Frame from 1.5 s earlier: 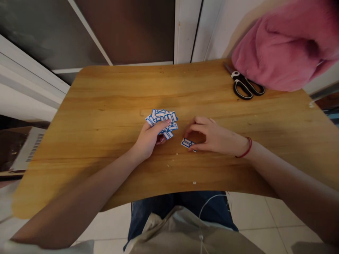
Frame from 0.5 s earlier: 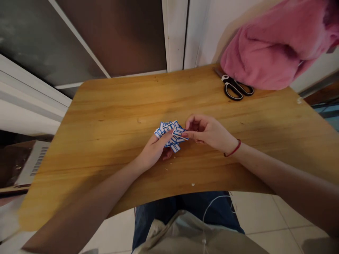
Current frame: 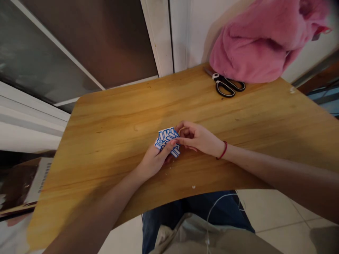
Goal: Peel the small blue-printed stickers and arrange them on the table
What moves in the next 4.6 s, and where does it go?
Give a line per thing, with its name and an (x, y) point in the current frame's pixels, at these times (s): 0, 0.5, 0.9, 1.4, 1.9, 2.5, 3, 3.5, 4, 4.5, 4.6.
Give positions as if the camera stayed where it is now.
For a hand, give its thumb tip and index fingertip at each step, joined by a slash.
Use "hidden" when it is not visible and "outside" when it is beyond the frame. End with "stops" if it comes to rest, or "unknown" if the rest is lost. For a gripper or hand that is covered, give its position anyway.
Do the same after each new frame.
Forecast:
bunch of blue-printed stickers: (168, 140) (167, 138) (169, 138) (171, 140) (171, 139) (173, 138) (176, 135) (175, 132) (164, 111) stops
left hand: (175, 139)/(173, 152) (172, 138)/(171, 133) (174, 142)/(177, 130) (172, 143)/(175, 135) (171, 143)/(170, 134) (170, 143)/(171, 136) (171, 142)/(173, 132) (170, 136)/(172, 130) (160, 117)/(159, 115) (163, 106)/(159, 111) (162, 104)/(157, 111)
right hand: (173, 141)/(176, 134) (174, 141)/(177, 139) (178, 136)/(179, 134) (177, 141)/(176, 136) (177, 139)/(178, 133) (177, 141)/(178, 136) (176, 140)/(175, 129) (177, 134)/(177, 129) (164, 117)/(169, 115) (163, 109)/(170, 114) (162, 113)/(168, 114)

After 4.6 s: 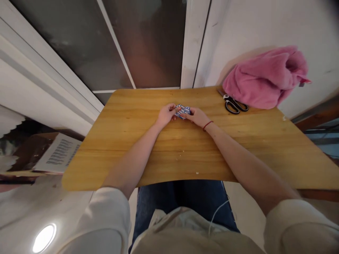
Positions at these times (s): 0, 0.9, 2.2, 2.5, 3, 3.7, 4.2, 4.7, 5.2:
bunch of blue-printed stickers: (183, 111) (201, 102) (192, 105) (187, 107) (190, 105) (176, 111) (177, 108) (172, 111) (175, 111)
left hand: (181, 108)/(176, 112) (172, 109)/(168, 108) (169, 102)/(164, 100) (179, 107)/(178, 109) (168, 103)/(165, 102) (169, 101)/(165, 97) (182, 105)/(181, 107) (165, 105)/(158, 108) (174, 114)/(171, 108)
right hand: (180, 114)/(184, 116) (202, 98)/(200, 107) (190, 102)/(192, 113) (184, 106)/(185, 114) (188, 103)/(188, 114) (181, 110)/(184, 117) (188, 102)/(187, 120) (186, 105)/(187, 109) (178, 112)/(179, 105)

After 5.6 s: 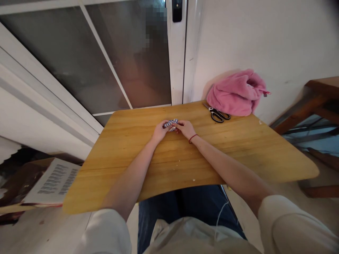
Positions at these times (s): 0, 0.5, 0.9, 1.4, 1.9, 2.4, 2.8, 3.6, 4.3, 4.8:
left hand: (173, 126)/(172, 124) (177, 123)/(175, 123) (169, 120)/(167, 120) (179, 128)/(175, 127) (169, 119)/(167, 122) (178, 125)/(174, 126) (178, 123)/(174, 125) (175, 123)/(172, 124) (171, 121)/(169, 123) (169, 118)/(170, 121)
right hand: (172, 123)/(174, 128) (180, 117)/(177, 120) (183, 116)/(186, 117) (175, 122)/(176, 125) (187, 113)/(185, 117) (175, 121)/(175, 122) (176, 119)/(176, 121) (178, 120)/(177, 122) (190, 119)/(187, 117) (170, 127)/(173, 129)

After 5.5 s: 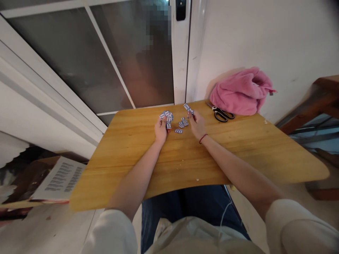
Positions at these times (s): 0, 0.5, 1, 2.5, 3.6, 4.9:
bunch of blue-printed stickers: (166, 118) (172, 119) (167, 116) (177, 124) (178, 124) (179, 127)
left hand: (166, 115)/(168, 119) (171, 117)/(171, 124) (165, 116)/(167, 125) (174, 119)/(171, 125) (172, 118)/(170, 125) (170, 127)/(168, 125)
right hand: (189, 112)/(188, 119) (180, 118)/(183, 128) (190, 111)/(185, 122) (178, 122)/(184, 130) (181, 119)/(182, 126) (187, 122)/(189, 122)

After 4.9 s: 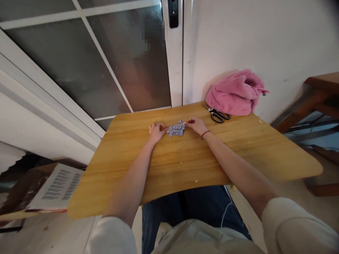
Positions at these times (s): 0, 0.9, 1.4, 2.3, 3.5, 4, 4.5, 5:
right hand: (184, 124)/(186, 124) (182, 122)/(182, 123) (185, 121)/(185, 121) (186, 122)/(185, 122) (183, 116)/(183, 114) (185, 120)/(178, 118) (185, 119)/(176, 120) (191, 120)/(188, 117)

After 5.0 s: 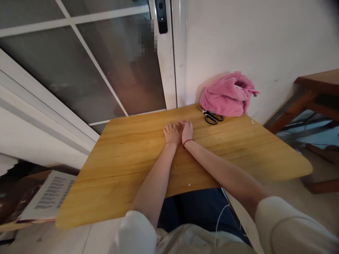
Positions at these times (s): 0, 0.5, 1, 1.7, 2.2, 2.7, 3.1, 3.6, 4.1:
bunch of blue-printed stickers: hidden hidden hidden (159, 131) (168, 130) stops
left hand: (178, 129)/(176, 127) (180, 127)/(182, 126) (177, 118)/(175, 118) (156, 118)/(156, 126) (166, 122)/(168, 124) (168, 124)/(170, 122) (167, 122)/(169, 121) (165, 122)/(169, 121) (167, 122)/(168, 119)
right hand: (185, 123)/(183, 120) (184, 119)/(182, 121) (181, 116)/(181, 117) (175, 124)/(174, 123) (164, 129)/(167, 119) (166, 131)/(168, 120) (168, 129)/(167, 121) (172, 125)/(170, 120) (181, 120)/(179, 117)

